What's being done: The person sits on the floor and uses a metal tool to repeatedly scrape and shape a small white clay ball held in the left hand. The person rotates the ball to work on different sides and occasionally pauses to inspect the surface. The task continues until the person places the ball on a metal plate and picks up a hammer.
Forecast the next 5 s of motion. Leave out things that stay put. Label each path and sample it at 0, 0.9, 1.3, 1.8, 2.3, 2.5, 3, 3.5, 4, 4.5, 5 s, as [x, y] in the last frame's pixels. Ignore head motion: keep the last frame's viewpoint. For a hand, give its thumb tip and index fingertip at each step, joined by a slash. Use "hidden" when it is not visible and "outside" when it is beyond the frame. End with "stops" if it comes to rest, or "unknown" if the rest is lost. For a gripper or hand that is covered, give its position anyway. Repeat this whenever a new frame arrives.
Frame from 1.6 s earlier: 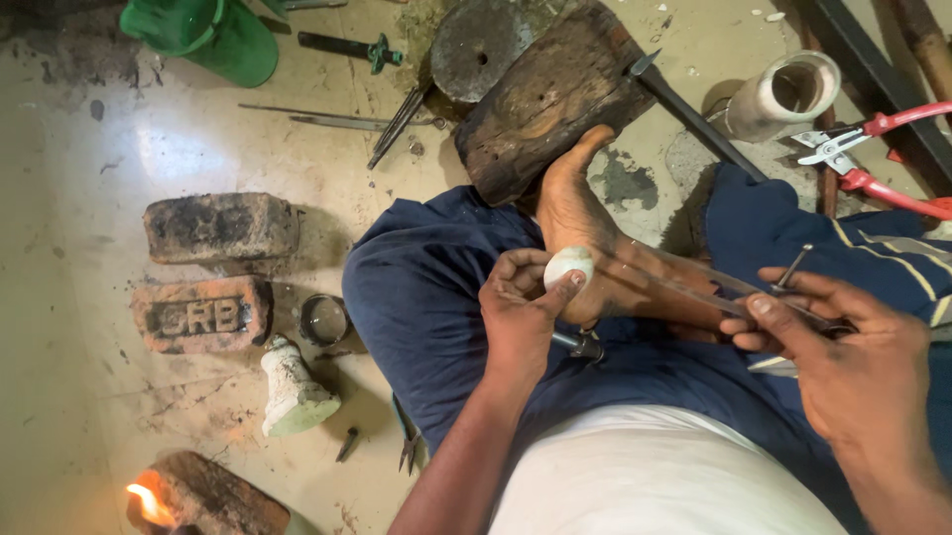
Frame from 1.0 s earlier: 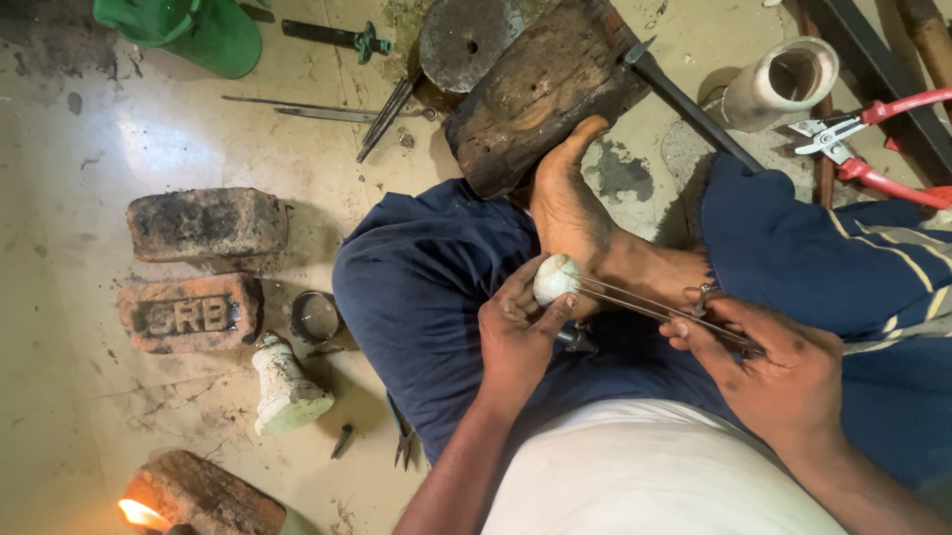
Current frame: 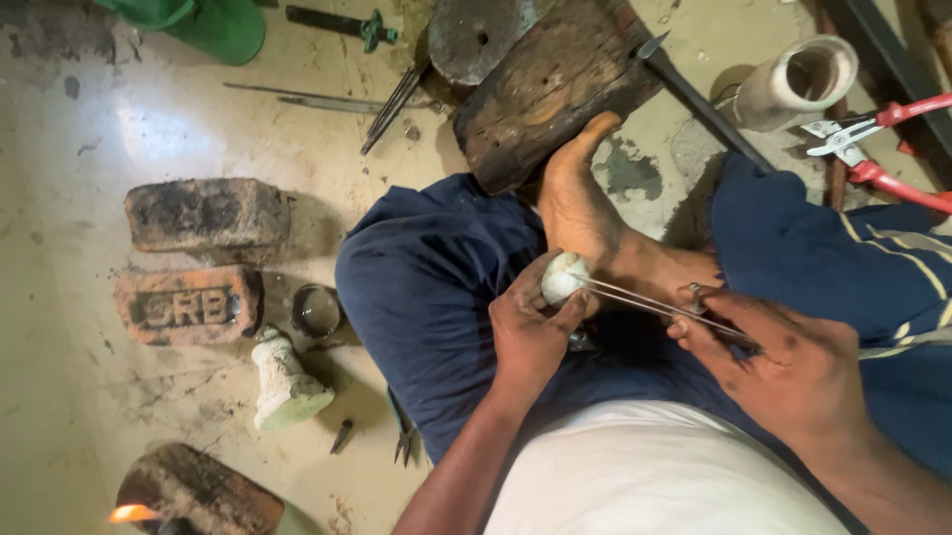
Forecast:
small white domed ball: [564, 278] [570, 282] [571, 282] [551, 249] [573, 266] [586, 277] [589, 280] [587, 283] [588, 287] [591, 289] [566, 272]
metal spring divider with adjusting screw: [675, 312] [670, 290] [677, 307] [724, 286] [705, 308] [704, 316] [706, 319] [697, 316] [662, 311] [697, 307] [720, 300]
left hand: [586, 289]/[564, 248] [591, 287]/[567, 258] [593, 293]/[568, 257] [563, 258]/[539, 241] [582, 277]/[550, 244] [605, 293]/[578, 247] [607, 298]/[584, 251] [613, 294]/[583, 254] [611, 296]/[585, 262] [614, 299]/[589, 261] [579, 274]/[558, 251]
right hand: [687, 326]/[708, 300] [677, 296]/[695, 263] [698, 303]/[695, 297] [761, 292]/[763, 265] [731, 320]/[739, 291] [723, 329]/[738, 306] [728, 336]/[740, 309] [707, 329]/[730, 303] [676, 336]/[670, 303] [724, 302]/[720, 297] [753, 312]/[759, 286]

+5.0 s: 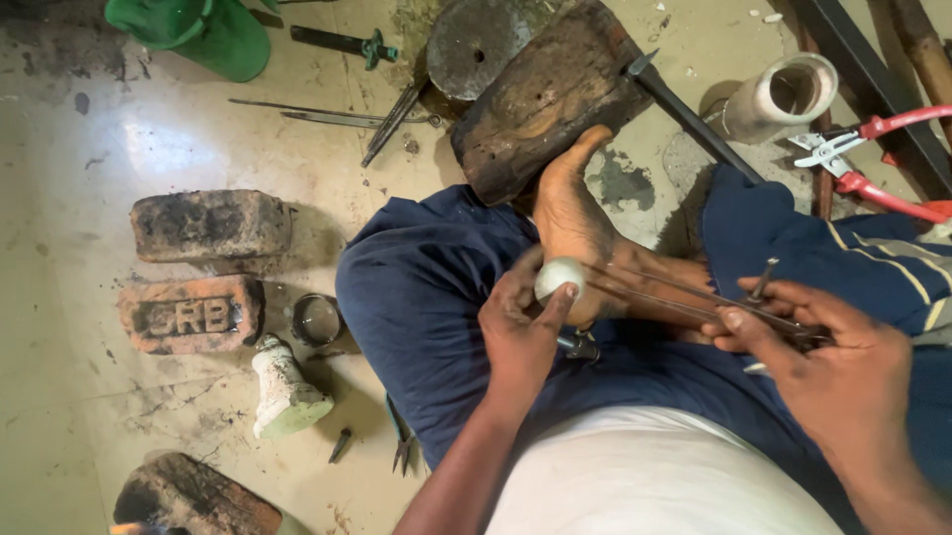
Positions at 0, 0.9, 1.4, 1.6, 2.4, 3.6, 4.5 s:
small white domed ball: [559, 279] [569, 297] [568, 300] [569, 302] [570, 307] [570, 293] [572, 298]
metal spring divider with adjusting screw: [710, 305] [676, 330] [658, 325] [637, 325] [679, 320] [681, 323] [647, 319]
left hand: [572, 281]/[551, 259] [587, 310]/[550, 272] stops
right hand: [741, 316]/[747, 290] [691, 345]/[712, 319] [670, 343]/[678, 313] [660, 359]/[649, 326] [697, 312]/[694, 304] [698, 335]/[716, 314] [664, 337]/[668, 314]

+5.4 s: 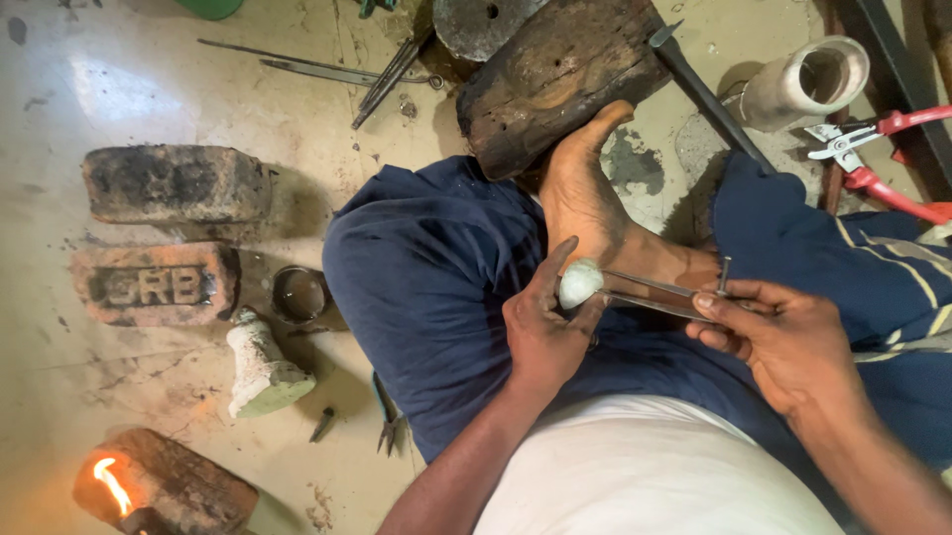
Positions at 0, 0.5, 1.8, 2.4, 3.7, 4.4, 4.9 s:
metal spring divider with adjusting screw: [690, 302] [693, 318] [639, 308] [695, 268] [695, 334] [693, 333] [655, 323]
right hand: [711, 298]/[711, 291] [710, 332]/[726, 310] [669, 342]/[653, 302] [716, 277]/[728, 249] [716, 352]/[729, 329] [705, 350]/[725, 322] [674, 353]/[674, 321]

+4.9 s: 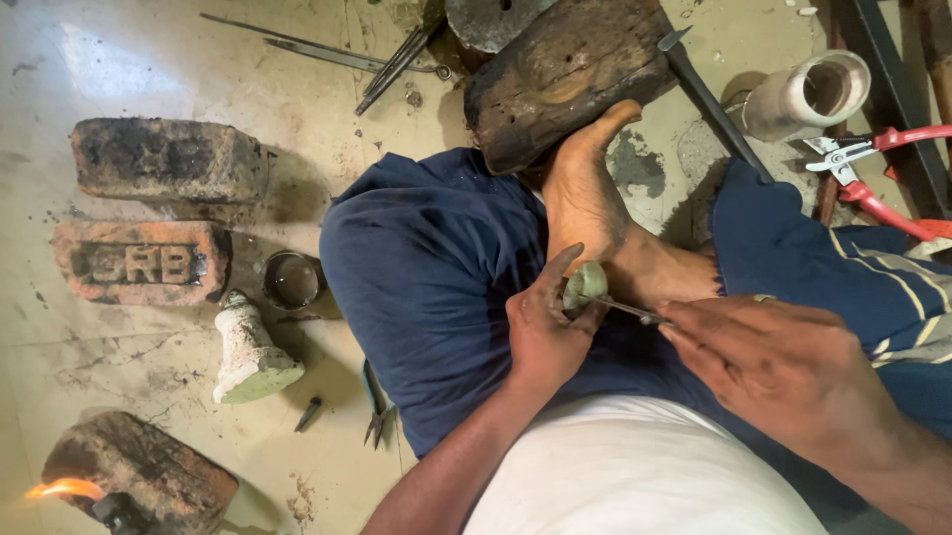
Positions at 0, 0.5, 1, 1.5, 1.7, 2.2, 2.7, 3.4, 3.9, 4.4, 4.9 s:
metal spring divider with adjusting screw: [659, 318] [679, 296] [678, 296] [697, 321] [749, 312] [712, 329] [703, 329] [695, 327] [667, 318] [692, 294] [692, 303]
left hand: [602, 299]/[580, 245] [604, 297]/[579, 243] [606, 303]/[579, 244] [609, 305]/[572, 242] [598, 290]/[581, 250] [588, 297]/[568, 254] [593, 297]/[579, 264] [604, 299]/[580, 258] [605, 301]/[580, 248] [606, 297]/[581, 245] [606, 304]/[581, 253]
right hand: [677, 348]/[678, 316] [683, 308]/[694, 267] [682, 311]/[684, 268] [725, 322]/[722, 309] [788, 319]/[781, 306] [727, 340]/[735, 315] [719, 341]/[732, 322] [710, 338]/[728, 317] [686, 348]/[687, 314] [703, 295]/[723, 260] [703, 303]/[720, 268]

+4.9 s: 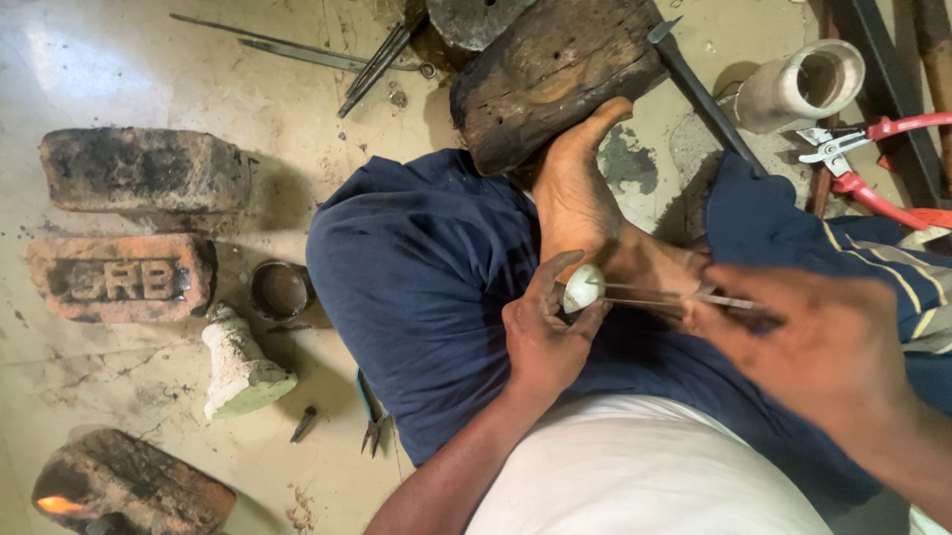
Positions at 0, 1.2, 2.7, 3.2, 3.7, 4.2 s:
metal spring divider with adjusting screw: [690, 300] [753, 294] [713, 317] [711, 315] [712, 307] [715, 303]
left hand: [603, 302]/[577, 252] [594, 290]/[574, 242] [604, 291]/[577, 256] [614, 285]/[588, 258] stops
right hand: [701, 300]/[718, 265] [794, 309]/[783, 294] [727, 332]/[743, 307] [715, 323]/[759, 302] [720, 301]/[754, 291] [720, 288]/[742, 280]

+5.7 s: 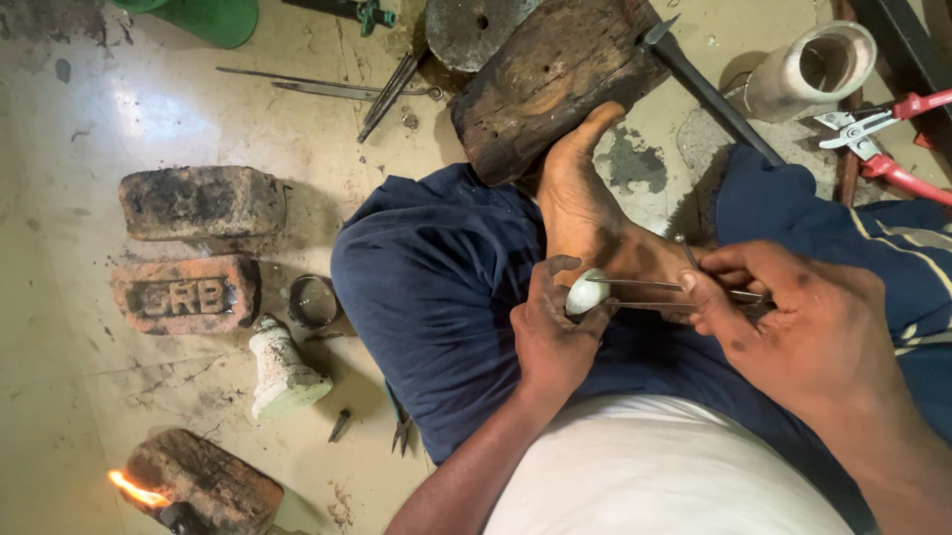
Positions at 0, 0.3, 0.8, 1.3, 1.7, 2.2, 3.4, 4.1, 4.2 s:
metal spring divider with adjusting screw: [687, 296] [683, 301] [680, 293] [675, 302] [662, 308] [706, 283] [690, 320] [672, 322] [660, 321]
left hand: [610, 300]/[573, 261] [611, 302]/[571, 258] [609, 303]/[569, 259] [609, 303]/[569, 260] [610, 302]/[569, 257] [613, 303]/[568, 260] [583, 297]/[548, 259] [599, 302]/[563, 256] [595, 300]/[566, 255]
right hand: [693, 280]/[709, 261] [676, 308]/[694, 267] [685, 291]/[704, 248] [684, 302]/[696, 274] [657, 332]/[674, 281] [716, 281]/[735, 263] [708, 333]/[719, 308] [689, 340]/[700, 310] [685, 341]/[687, 308]

